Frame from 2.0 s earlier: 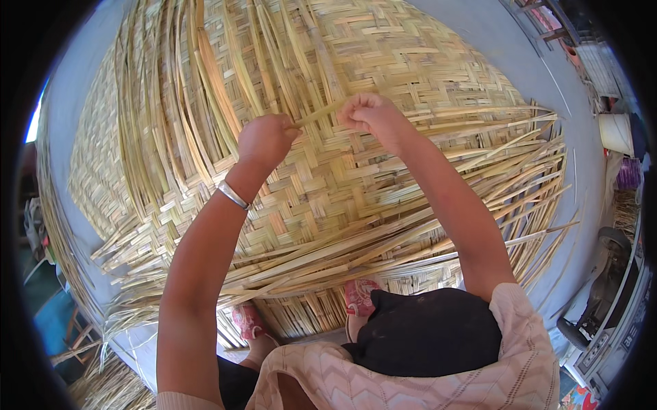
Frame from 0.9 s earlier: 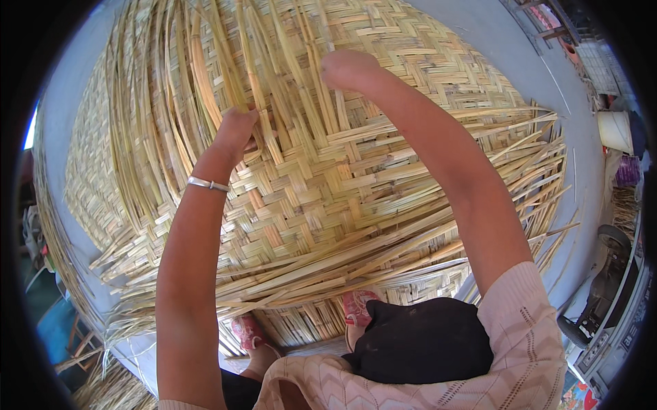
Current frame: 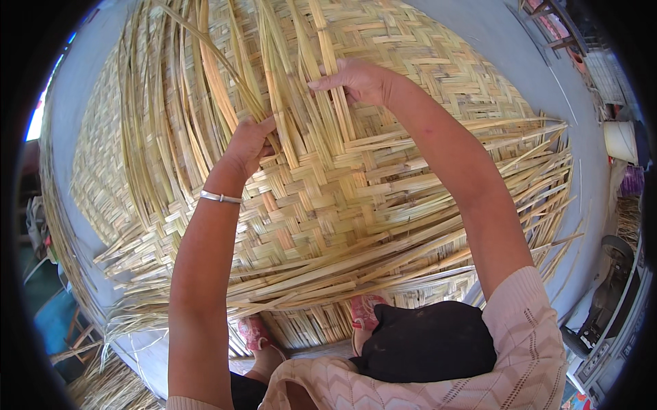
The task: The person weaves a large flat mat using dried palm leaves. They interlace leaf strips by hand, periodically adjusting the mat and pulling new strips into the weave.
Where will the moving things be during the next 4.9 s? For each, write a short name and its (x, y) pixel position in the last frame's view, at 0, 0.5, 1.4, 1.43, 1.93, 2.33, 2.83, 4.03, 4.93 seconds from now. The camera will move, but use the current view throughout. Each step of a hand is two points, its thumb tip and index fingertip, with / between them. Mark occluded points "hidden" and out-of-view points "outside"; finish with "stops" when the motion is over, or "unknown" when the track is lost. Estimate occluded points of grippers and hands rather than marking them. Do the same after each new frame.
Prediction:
yellow-green dried leaf strip: (232, 74) (234, 77) (228, 53) (230, 54) (235, 64) (236, 62) (245, 56) (264, 62) (264, 62)
left hand: (279, 116)/(281, 116) (275, 114)/(280, 116) (297, 121)/(299, 125) (298, 122)/(299, 124) (297, 131)/(300, 125) (297, 131)/(302, 125) (292, 134)/(297, 128) (288, 169)/(267, 156) (290, 165)/(269, 156)
right hand: (310, 84)/(305, 82) (314, 61)/(298, 67) (273, 70)/(275, 76) (274, 70)/(275, 74) (282, 58)/(282, 62) (292, 50)/(292, 50) (385, 83)/(385, 87) (392, 131)/(394, 146) (267, 20)/(267, 17)

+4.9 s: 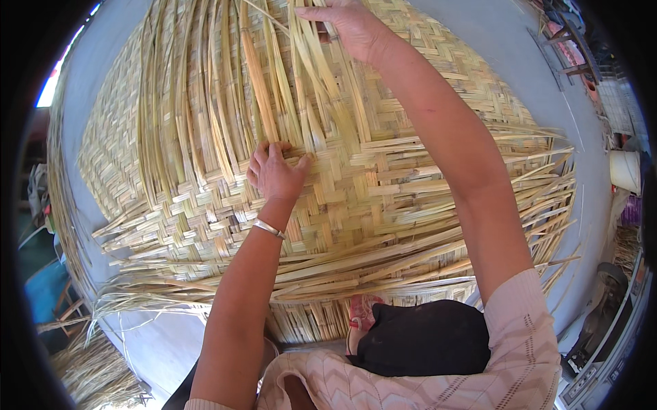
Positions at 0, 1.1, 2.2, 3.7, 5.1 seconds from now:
yellow-green dried leaf strip: (296, 56) (302, 29) hidden hidden hidden
left hand: (305, 160)/(286, 148) (301, 129)/(294, 130) (256, 169)/(249, 173) (236, 273)/(235, 255) (169, 230)/(167, 218)
right hand: (304, 17)/(303, 13) (298, 81)/(302, 83) (325, 152)/(312, 142) (360, 241)/(363, 233) (347, 292)/(339, 285)

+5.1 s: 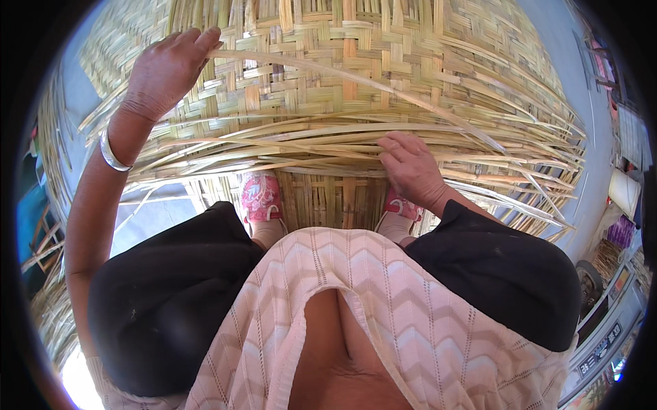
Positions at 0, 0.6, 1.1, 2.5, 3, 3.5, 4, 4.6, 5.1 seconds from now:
long orange-tan leaf strip: (354, 78) (383, 110) (426, 76) (434, 38) (444, 32) (449, 30) (473, 45) stops
thin pale leaf strip offcut: hidden hidden hidden hidden hidden hidden (247, 26) (244, 36) (256, 38)
left hand: (208, 49)/(215, 32) (235, 111)/(220, 106) (213, 119)/(210, 119) (307, 11)/(307, 3) (378, 22)/(365, 26) (384, 23)/(376, 26) (388, 29)/(384, 29) (385, 27)/(379, 30) (375, 3)/(367, 5)
right hand: (393, 168)/(387, 158) (432, 118)/(413, 124) (531, 87)/(520, 84) (477, 42)/(468, 40) (475, 31)/(464, 31) (476, 35)/(460, 41) (402, 33)/(403, 40) (400, 32)/(398, 38) (406, 24)/(405, 29)

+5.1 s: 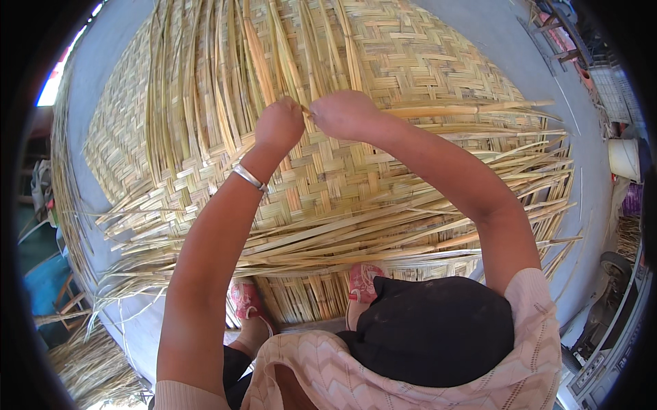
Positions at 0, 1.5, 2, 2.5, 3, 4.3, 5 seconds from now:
long orange-tan leaf strip: (400, 111) (404, 85) (400, 65) (392, 89) (391, 94) (382, 99) hidden
thin pale leaf strip offcut: (210, 169) (237, 254) stops
long golden leaf strip with pale tip: hidden hidden hidden hidden hidden (259, 217) (206, 180)
left hand: (295, 106)/(292, 108) (303, 52)/(320, 57) (316, 60)/(318, 65) (287, 102)/(283, 111) (298, 109)/(287, 118) (239, 223)/(238, 215) (227, 184)/(223, 178)
right hand: (323, 120)/(328, 122) (356, 61)/(350, 67) (360, 67)/(358, 71) (372, 92)/(374, 98) (378, 98)/(378, 98) (311, 210)/(317, 203) (304, 183)/(314, 190)

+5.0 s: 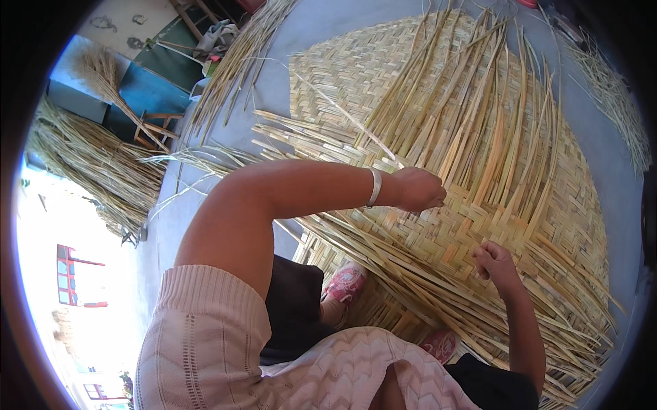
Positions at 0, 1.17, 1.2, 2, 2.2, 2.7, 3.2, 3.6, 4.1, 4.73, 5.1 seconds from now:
long golden leaf strip with pale tip: (421, 188) (408, 173) (408, 174) (409, 117) (406, 118) (401, 125) (392, 134) (391, 137) (388, 137) stops
left hand: (435, 205)/(432, 198) (388, 163)/(380, 157) (383, 161)/(376, 155) (402, 129)/(404, 133) (402, 126)/(401, 130) (405, 124)/(407, 130) (414, 132)/(413, 134) (413, 133)/(414, 136) (410, 130)/(411, 133) stops
right hand: (477, 251)/(475, 260) (476, 231)/(479, 235) (474, 230)/(478, 234) (450, 146)/(459, 148) (447, 148)/(451, 150) (445, 142)/(447, 146) (448, 139)/(450, 141) (448, 139)/(451, 141) (445, 131)/(451, 135) (439, 141)/(448, 146) (432, 139)/(437, 141)

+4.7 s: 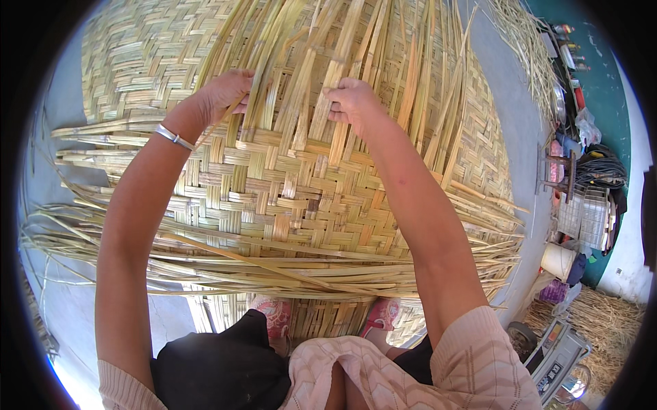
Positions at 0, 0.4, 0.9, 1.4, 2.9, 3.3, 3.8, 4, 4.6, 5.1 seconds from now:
long golden leaf strip with pale tip: (234, 105) (233, 105) (233, 107) (235, 102) (289, 107) (285, 106) (284, 111) (282, 129) (305, 134) (324, 137)
left hand: (269, 82)/(272, 84) (266, 80)/(268, 85) (264, 82)/(267, 85) (262, 74)/(269, 78) (242, 95)/(230, 101) (245, 95)/(229, 98) (242, 104)/(229, 103) (235, 120)/(225, 118) (263, 132)/(283, 123) (281, 126)/(290, 118)
right hand: (320, 89)/(328, 89) (308, 87)/(313, 86) (306, 95)/(313, 86) (335, 44)/(308, 51) (370, 135)/(375, 124) (370, 118)/(378, 124) (331, 119)/(344, 125) (327, 137)/(337, 139) (324, 135)/(335, 136) (346, 142)/(352, 140)

